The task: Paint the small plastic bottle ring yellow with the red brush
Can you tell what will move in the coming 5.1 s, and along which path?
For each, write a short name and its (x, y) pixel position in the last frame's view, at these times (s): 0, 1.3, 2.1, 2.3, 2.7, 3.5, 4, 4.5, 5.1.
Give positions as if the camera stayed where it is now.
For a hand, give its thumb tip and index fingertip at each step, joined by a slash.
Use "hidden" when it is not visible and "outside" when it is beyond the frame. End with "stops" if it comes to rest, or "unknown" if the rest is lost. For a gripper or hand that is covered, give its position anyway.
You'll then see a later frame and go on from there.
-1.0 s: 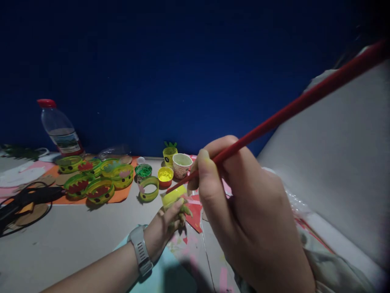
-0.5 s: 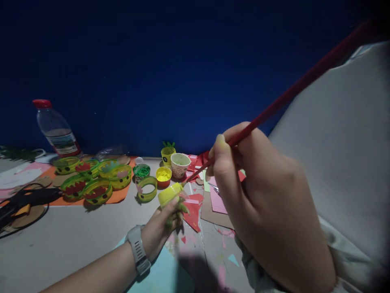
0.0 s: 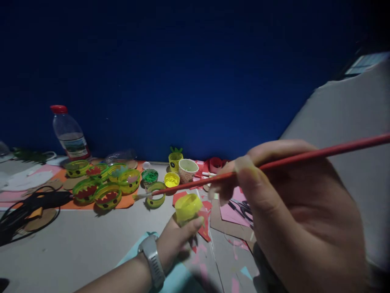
red paintbrush: (259, 169) (237, 156) (274, 211) (292, 220) (306, 224) (295, 223) (301, 226) (307, 230) (300, 237)
yellow-painted plastic bottle ring: (188, 208) (191, 203) (201, 206) (201, 206) (199, 206) (198, 205) (199, 205) (196, 204) (193, 204)
left hand: (201, 218)/(200, 211) (189, 203)/(195, 205) (191, 199)/(204, 208) (190, 199)/(208, 211) (188, 201)/(208, 214) (193, 202)/(207, 213) (193, 203)/(206, 215) (193, 203)/(199, 211) (195, 206)/(192, 209)
right hand: (237, 162)/(241, 168) (241, 152)/(230, 158) (281, 206)/(269, 210) (280, 211)/(269, 215) (286, 212)/(276, 215) (277, 213)/(268, 216) (279, 214)/(271, 216) (274, 215)/(266, 217) (269, 220)/(263, 225)

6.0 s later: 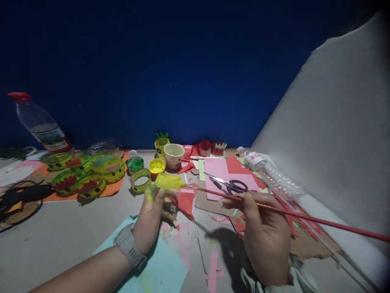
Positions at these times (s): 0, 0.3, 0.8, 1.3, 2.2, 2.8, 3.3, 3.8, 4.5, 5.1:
red paintbrush: (268, 208) (267, 208) (267, 213) (263, 211) (266, 204) (266, 202) (265, 200) (271, 210) (266, 203) (253, 197)
left hand: (162, 188)/(167, 192) (162, 186)/(175, 194) (160, 189)/(166, 193) (160, 186)/(173, 193) (158, 182)/(179, 192) (159, 183)/(178, 194) (160, 182)/(177, 192) (160, 183)/(178, 192) (156, 183)/(175, 188) (155, 182)/(173, 188)
right hand: (242, 195)/(240, 200) (250, 199)/(244, 201) (239, 199)/(237, 205) (238, 201)/(236, 205) (239, 195)/(233, 197) (242, 193)/(236, 195) (238, 191)/(233, 195) (241, 199)/(235, 201) (250, 194)/(241, 197) (234, 189)/(230, 192)

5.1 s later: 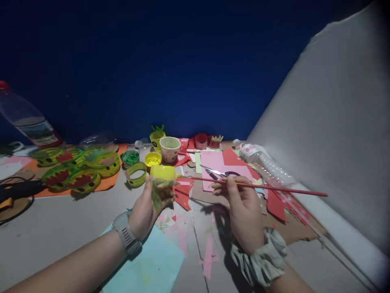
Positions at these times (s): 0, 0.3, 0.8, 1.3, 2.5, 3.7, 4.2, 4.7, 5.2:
red paintbrush: (247, 186) (264, 180) (198, 135) (162, 136) (230, 182) (235, 180) (233, 182) (236, 185) (234, 181)
yellow-painted plastic bottle ring: (163, 177) (167, 180) (174, 203) (172, 202) (153, 177) (152, 174) stops
left hand: (150, 175)/(169, 180) (150, 174)/(167, 185) (157, 182)/(179, 189) (154, 181)/(174, 187) (156, 181)/(156, 184) (151, 177)/(158, 180) (152, 178)/(154, 184) (150, 175)/(157, 182) (153, 177)/(160, 179)
right hand: (229, 178)/(225, 182) (242, 171)/(239, 175) (181, 135)/(184, 141) (150, 138)/(160, 142) (226, 175)/(225, 180) (229, 174)/(227, 179) (224, 176)/(223, 181) (228, 178)/(227, 183) (226, 173)/(225, 178)

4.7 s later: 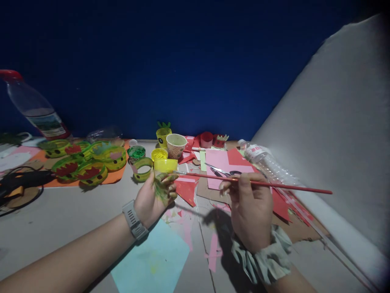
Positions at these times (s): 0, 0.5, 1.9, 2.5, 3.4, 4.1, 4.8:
red paintbrush: (250, 182) (246, 178) (253, 177) (256, 175) (213, 177) stops
yellow-painted plastic bottle ring: (165, 169) (164, 169) (170, 173) (167, 171) (185, 184) (189, 181) (185, 177)
left hand: (159, 169)/(167, 177) (163, 171)/(170, 174) (160, 170)/(166, 183) (162, 171)/(167, 180) (178, 180)/(197, 185) (188, 188)/(188, 181) (184, 182)/(186, 180)
right hand: (242, 175)/(240, 180) (238, 171)/(236, 175) (248, 168)/(245, 175) (247, 166)/(242, 171) (195, 201)/(200, 173) (198, 199)/(200, 173) (198, 197)/(202, 170)

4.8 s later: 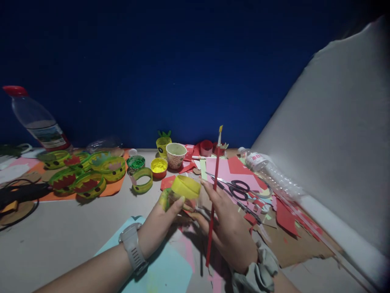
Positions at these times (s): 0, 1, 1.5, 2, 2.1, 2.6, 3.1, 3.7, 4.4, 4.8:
red paintbrush: (214, 194) (241, 230) (225, 224) (223, 228) (226, 227) (222, 228) (227, 223) (218, 233) (223, 242) (252, 265)
yellow-painted plastic bottle ring: (185, 190) (165, 178) (165, 173) (166, 177) (168, 177) (164, 175) (168, 172) (165, 176) stops
left hand: (184, 196)/(186, 193) (159, 182)/(170, 186) (161, 184)/(164, 184) (161, 184)/(165, 185) (162, 185)/(165, 185) (157, 183)/(162, 184) (154, 180)/(165, 179) (158, 181)/(166, 184) (158, 181)/(163, 183) (158, 180)/(167, 184)
right hand: (199, 213)/(203, 184) (227, 221)/(217, 218) (220, 227)/(209, 220) (220, 229)/(210, 220) (218, 230)/(209, 220) (216, 229)/(205, 220) (218, 222)/(208, 214) (214, 231)/(202, 224) (209, 232)/(198, 228) (221, 240)/(212, 235)

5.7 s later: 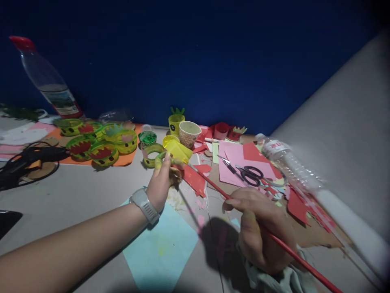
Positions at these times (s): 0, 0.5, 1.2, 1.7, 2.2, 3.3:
red paintbrush: (253, 217) (246, 217) (254, 220) (254, 225) (253, 224) (241, 133)
yellow-painted plastic bottle ring: (178, 152) (180, 153) (179, 152) (179, 151) (179, 152) (190, 171)
left hand: (168, 153)/(173, 155) (172, 154)/(177, 156) (168, 153)/(180, 158) (167, 151)/(178, 162) (165, 151)/(178, 164) (170, 159)/(186, 162)
right hand: (238, 217)/(231, 204) (235, 219)/(230, 206) (241, 220)/(234, 209) (241, 221)/(234, 212) (240, 220)/(232, 213) (225, 133)/(221, 136)

